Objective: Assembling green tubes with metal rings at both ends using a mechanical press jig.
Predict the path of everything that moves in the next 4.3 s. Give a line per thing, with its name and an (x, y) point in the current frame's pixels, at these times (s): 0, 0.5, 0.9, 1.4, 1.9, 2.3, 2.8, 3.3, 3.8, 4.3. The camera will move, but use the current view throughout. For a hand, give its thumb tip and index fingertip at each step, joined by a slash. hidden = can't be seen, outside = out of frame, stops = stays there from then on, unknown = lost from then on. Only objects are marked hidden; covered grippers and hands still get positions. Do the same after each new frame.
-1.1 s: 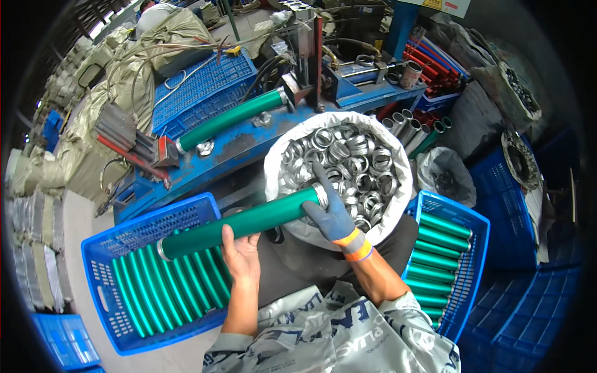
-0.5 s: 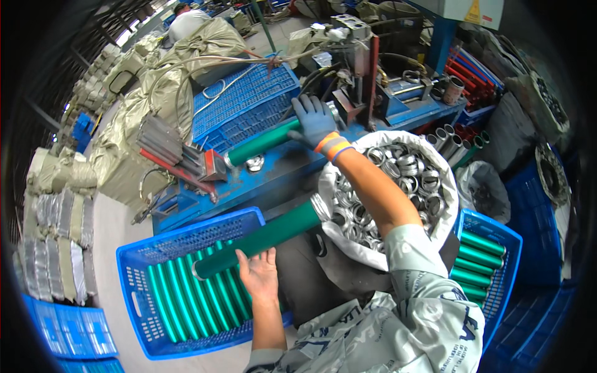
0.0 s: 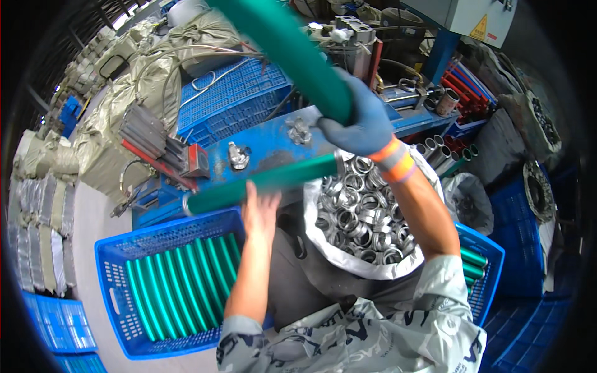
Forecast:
green tube with metal end rings: (263, 183) (262, 133) (260, 134) (268, 136) (262, 136) stops
green tube with metal end rings: (285, 47) (503, 177) (511, 230) (464, 302) (442, 282) (464, 283) hidden hidden hidden hidden
green tube: hidden hidden hidden hidden hidden hidden (149, 307) (143, 304) (139, 301) (151, 292)
green tube: hidden hidden hidden hidden hidden hidden (139, 307) (139, 307) (133, 304) (142, 295)
left hand: (245, 184)/(256, 178) (253, 128)/(261, 135) (251, 129)/(261, 137) (256, 145)/(254, 150) (200, 245)/(195, 247) (248, 290)/(233, 290) (238, 294)/(224, 293) (155, 309)/(141, 313) (159, 317)/(142, 324) (172, 320)/(147, 311)
right hand: (323, 121)/(327, 76) (463, 241)/(464, 212) (486, 260)/(490, 245) (456, 299)/(450, 306) (431, 271)/(417, 279) (464, 242)/(466, 237) (373, 261)/(376, 253) (382, 262)/(383, 253) (369, 247)/(373, 244) (361, 263)/(367, 245)

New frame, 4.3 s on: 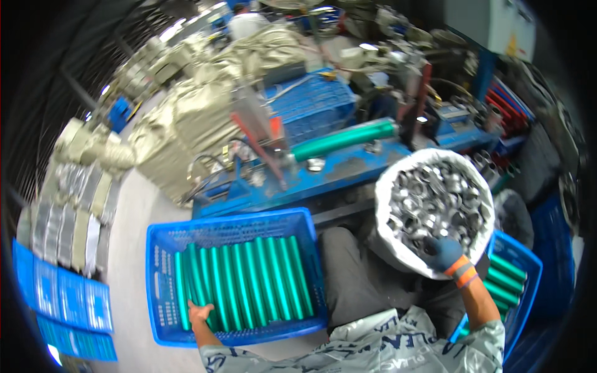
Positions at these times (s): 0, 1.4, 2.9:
green tube: (200, 282) (423, 246) (394, 252)
green tube: (188, 283) (434, 222) (413, 223)
silver metal ring: (429, 246) (458, 230) (418, 233)
left hand: (216, 312)/(189, 300) (377, 270)/(387, 241) (368, 275)/(366, 248)
right hand: (422, 258)/(427, 242) (472, 229)/(458, 217) (461, 189)/(456, 181)

